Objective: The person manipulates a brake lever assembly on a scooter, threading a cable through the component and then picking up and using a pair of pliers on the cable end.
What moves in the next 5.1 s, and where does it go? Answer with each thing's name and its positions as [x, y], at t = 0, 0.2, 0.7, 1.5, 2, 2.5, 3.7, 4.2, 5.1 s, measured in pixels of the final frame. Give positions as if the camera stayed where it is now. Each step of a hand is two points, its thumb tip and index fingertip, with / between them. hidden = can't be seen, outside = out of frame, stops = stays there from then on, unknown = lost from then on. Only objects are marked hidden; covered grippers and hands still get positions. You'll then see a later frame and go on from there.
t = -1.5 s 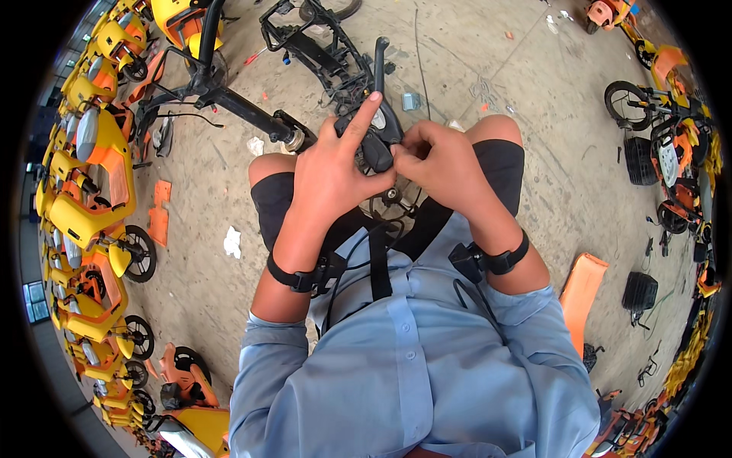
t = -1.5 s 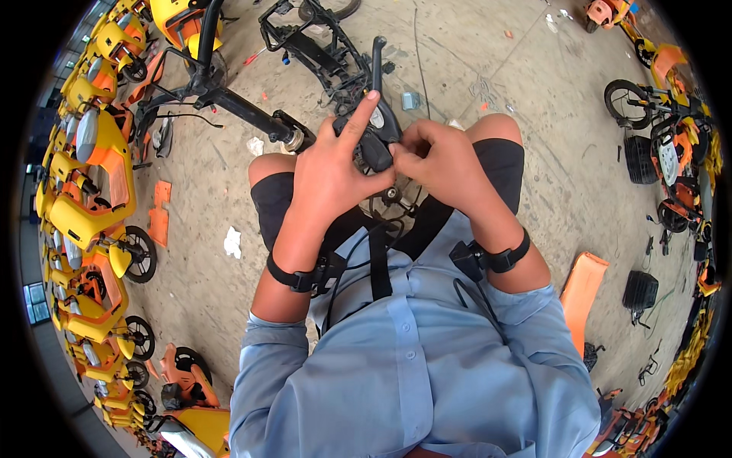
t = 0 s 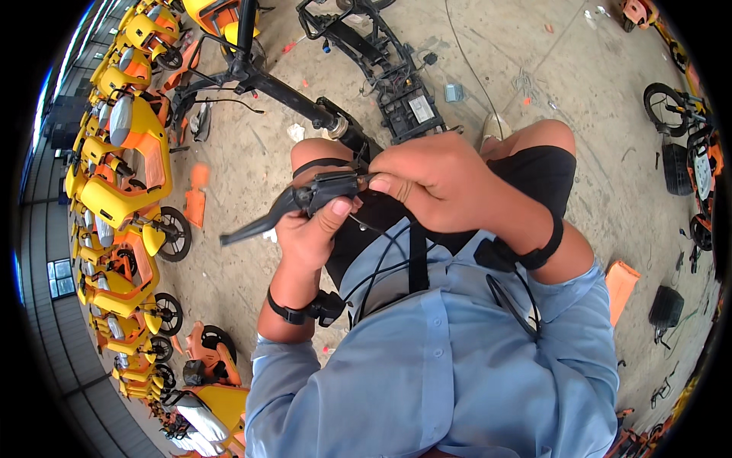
black brake lever assembly: [311, 197] [312, 213] [323, 261] [344, 227] [356, 237] [366, 252] [379, 346] [378, 317] [361, 301]
long black brake cable: [486, 97] [474, 97] [467, 113] [434, 90] [519, 102] [513, 124] [509, 172] [445, 180] [448, 155]
left hand: [348, 206]/[345, 177] [358, 219]/[342, 185] [362, 281]/[369, 243] [394, 233]/[391, 199] [394, 232]/[395, 205] [396, 235]/[397, 211] [393, 327]/[412, 302] [407, 313]/[418, 286] [405, 299]/[403, 281]
right hand: [377, 186]/[379, 180] [378, 201]/[382, 196] [406, 270]/[406, 247] [418, 220]/[425, 208] [404, 236]/[430, 207] [407, 231]/[431, 218] [435, 328]/[459, 306] [423, 313]/[438, 293] [424, 283]/[432, 268]

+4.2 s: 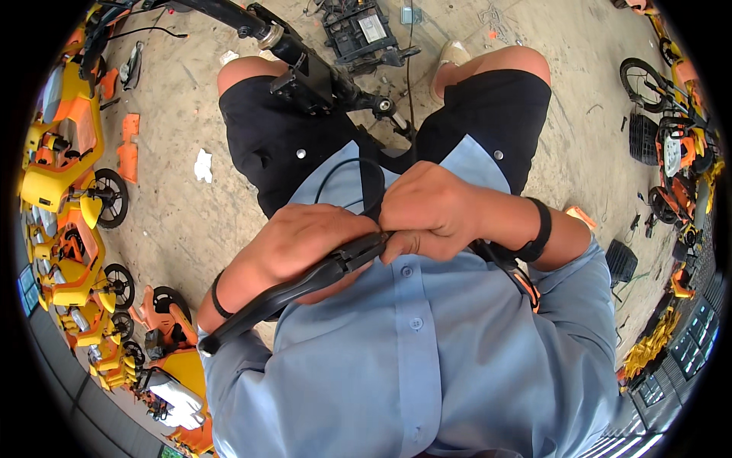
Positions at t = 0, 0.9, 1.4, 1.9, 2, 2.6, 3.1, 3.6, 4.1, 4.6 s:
black brake lever assembly: [325, 271] [301, 256] [284, 195] [265, 184] [291, 197] [329, 226] [287, 237] [293, 217] [296, 242] [312, 232]
long black brake cable: [409, 92] [420, 56] [435, 6] outside outside outside outside [441, 8] [518, 23] [442, 21]
left hand: [361, 262]/[374, 229] [359, 249]/[354, 224] [350, 192]/[348, 164] [355, 226]/[345, 214] [359, 216]/[356, 199] [345, 207]/[345, 181] [366, 234]/[352, 183] [357, 217]/[346, 183] [365, 230]/[351, 195] [362, 202]/[359, 183]
right hand: [383, 264]/[399, 236] [383, 225]/[393, 206] [361, 169]/[361, 158] [372, 129]/[370, 105] [385, 146]/[395, 122] [420, 169]/[436, 157] [374, 184]/[398, 160] [386, 183]/[408, 158] [386, 195]/[406, 173] [383, 180]/[399, 164]

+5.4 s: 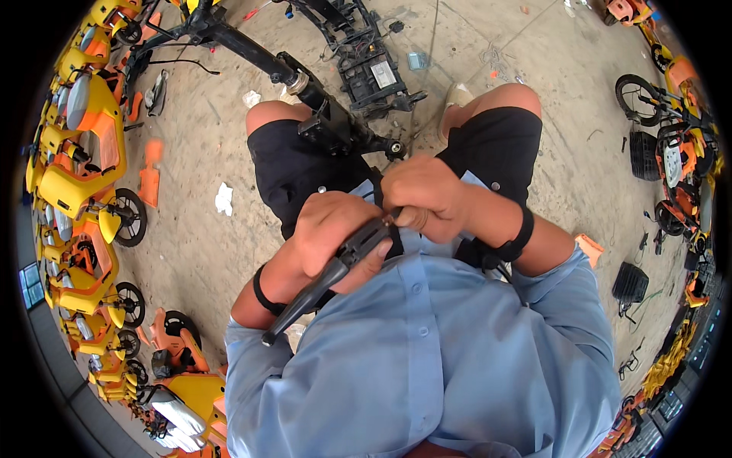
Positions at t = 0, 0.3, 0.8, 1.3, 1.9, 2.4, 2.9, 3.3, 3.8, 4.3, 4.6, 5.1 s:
black brake lever assembly: [341, 263] [338, 251] [337, 229] [314, 146] [246, 114] [294, 105] [330, 99] [325, 98] [327, 107] [339, 115] [349, 112] [330, 105]
long black brake cable: [431, 74] [430, 74] [538, 51] [466, 51] [476, 44] [482, 56] [479, 59] [483, 48] [483, 41] [481, 46] [477, 57] [480, 56]
left hand: [387, 245]/[378, 222] [376, 227]/[370, 211] [366, 206]/[364, 195] [365, 146]/[360, 139] [272, 98]/[290, 120] [327, 114]/[316, 96] [341, 106]/[339, 90] [314, 109]/[310, 91] [338, 123]/[320, 93] [350, 136]/[335, 100] [361, 136]/[344, 98] [300, 103]/[314, 98]
right hand: [396, 231]/[399, 215] [394, 210]/[408, 196] [406, 189]/[416, 178] [382, 130]/[384, 122] [348, 82]/[349, 76] [368, 98]/[369, 92] [382, 108]/[374, 101] [371, 106]/[366, 98] [362, 93]/[353, 84] [362, 89]/[360, 82] [375, 89]/[371, 81] [369, 101]/[365, 90]

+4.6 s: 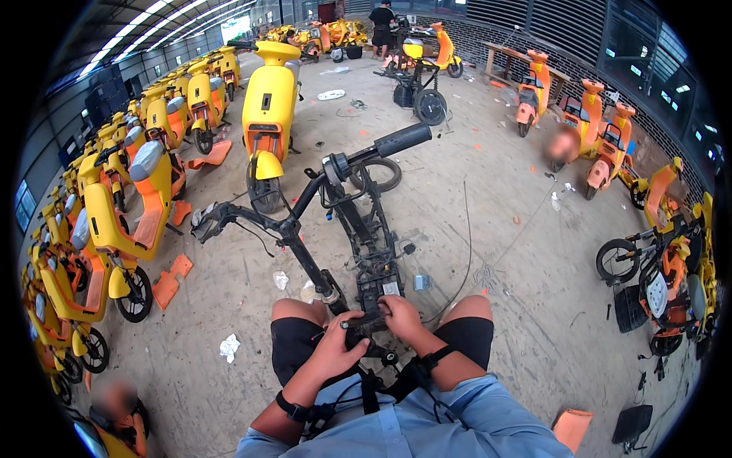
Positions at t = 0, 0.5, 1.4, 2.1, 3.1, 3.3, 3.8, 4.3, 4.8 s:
black brake lever assembly: [361, 324] [350, 316] [354, 286] [366, 305] [365, 327] [358, 332] [356, 331] [348, 335] [356, 343]
long black brake cable: [462, 286] [462, 287] [452, 288] [475, 296] [447, 291] [447, 292] [456, 288] [474, 305] [482, 306]
left hand: [367, 343]/[361, 316] [332, 311]/[341, 309] [304, 268]/[305, 248] [356, 320]/[379, 289] [360, 342]/[365, 302] [350, 343]/[354, 304] [351, 348]/[347, 314] [353, 354]/[339, 329] [350, 358]/[338, 336]
right hand: [383, 308]/[381, 302] [378, 319]/[376, 309] [373, 311]/[383, 288] [381, 320]/[393, 297] [393, 337]/[400, 324] [388, 339]/[398, 330] [385, 338]/[401, 328] [379, 345]/[392, 335] [382, 345]/[394, 336]

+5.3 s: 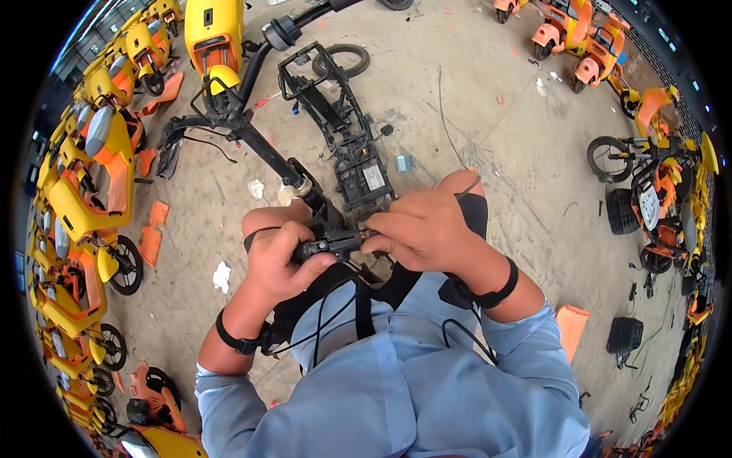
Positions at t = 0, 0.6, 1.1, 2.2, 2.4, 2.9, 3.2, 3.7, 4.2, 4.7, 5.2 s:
black brake lever assembly: [326, 245] [336, 233] [345, 255] [331, 291] [339, 284] [324, 305] [317, 296] [310, 271] [325, 255] [346, 283] [360, 354]
long black brake cable: [474, 181] [499, 161] [482, 176] [507, 151] [503, 149] [500, 132] [496, 136] [485, 140] [446, 169] [422, 181] [400, 193]
left hand: [338, 259]/[305, 243] [352, 253]/[318, 233] [360, 274]/[362, 261] [353, 309]/[356, 310] [359, 274]/[347, 299] [325, 310]/[352, 309] [328, 332]/[357, 288] [337, 291]/[329, 285] [347, 259]/[345, 264] [367, 294]/[358, 282] [372, 361]/[369, 344]
right hand: [365, 245]/[379, 227] [362, 233]/[382, 222] [366, 262]/[382, 247] [411, 271]/[433, 253] [401, 262]/[429, 244] [400, 258]/[429, 238] [400, 245]/[428, 225] [364, 248]/[383, 228] [342, 249]/[357, 240] [367, 284]/[395, 259] [397, 345]/[421, 312]

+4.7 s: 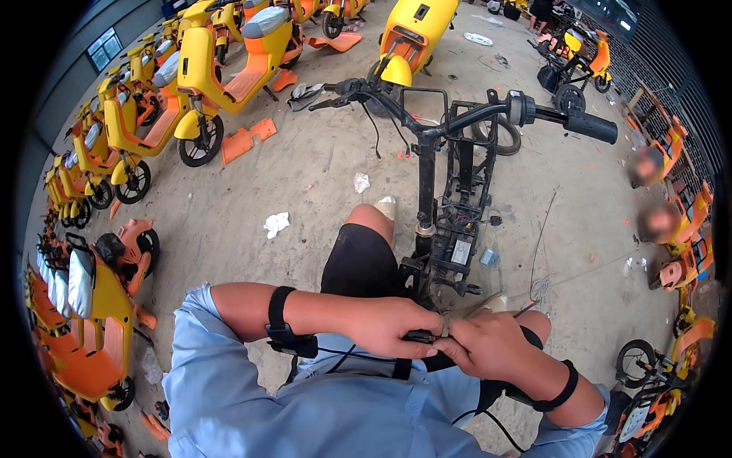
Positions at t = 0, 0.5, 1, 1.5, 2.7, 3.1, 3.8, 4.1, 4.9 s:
black brake lever assembly: [419, 337] [395, 399] [376, 363] [413, 296] [420, 268] [423, 271] [417, 275] [427, 278] [405, 273]
long black brake cable: [530, 306] [516, 307] [512, 312] [528, 284] [517, 261] [513, 263] [505, 263] [508, 269] [526, 272]
left hand: [430, 357]/[427, 342] [400, 410]/[409, 397] [383, 384]/[383, 372] [419, 309]/[438, 293] [410, 286]/[419, 258] [412, 285]/[418, 260] [401, 287]/[410, 261] [405, 289]/[415, 264] [395, 288]/[400, 265]
right hand: [434, 349]/[465, 345] [425, 410]/[464, 399] [446, 386]/[479, 381] [471, 308]/[484, 308] [475, 287]/[476, 274] [447, 287]/[452, 271] [447, 291]/[455, 282] [424, 301]/[438, 263] [439, 294]/[449, 278]

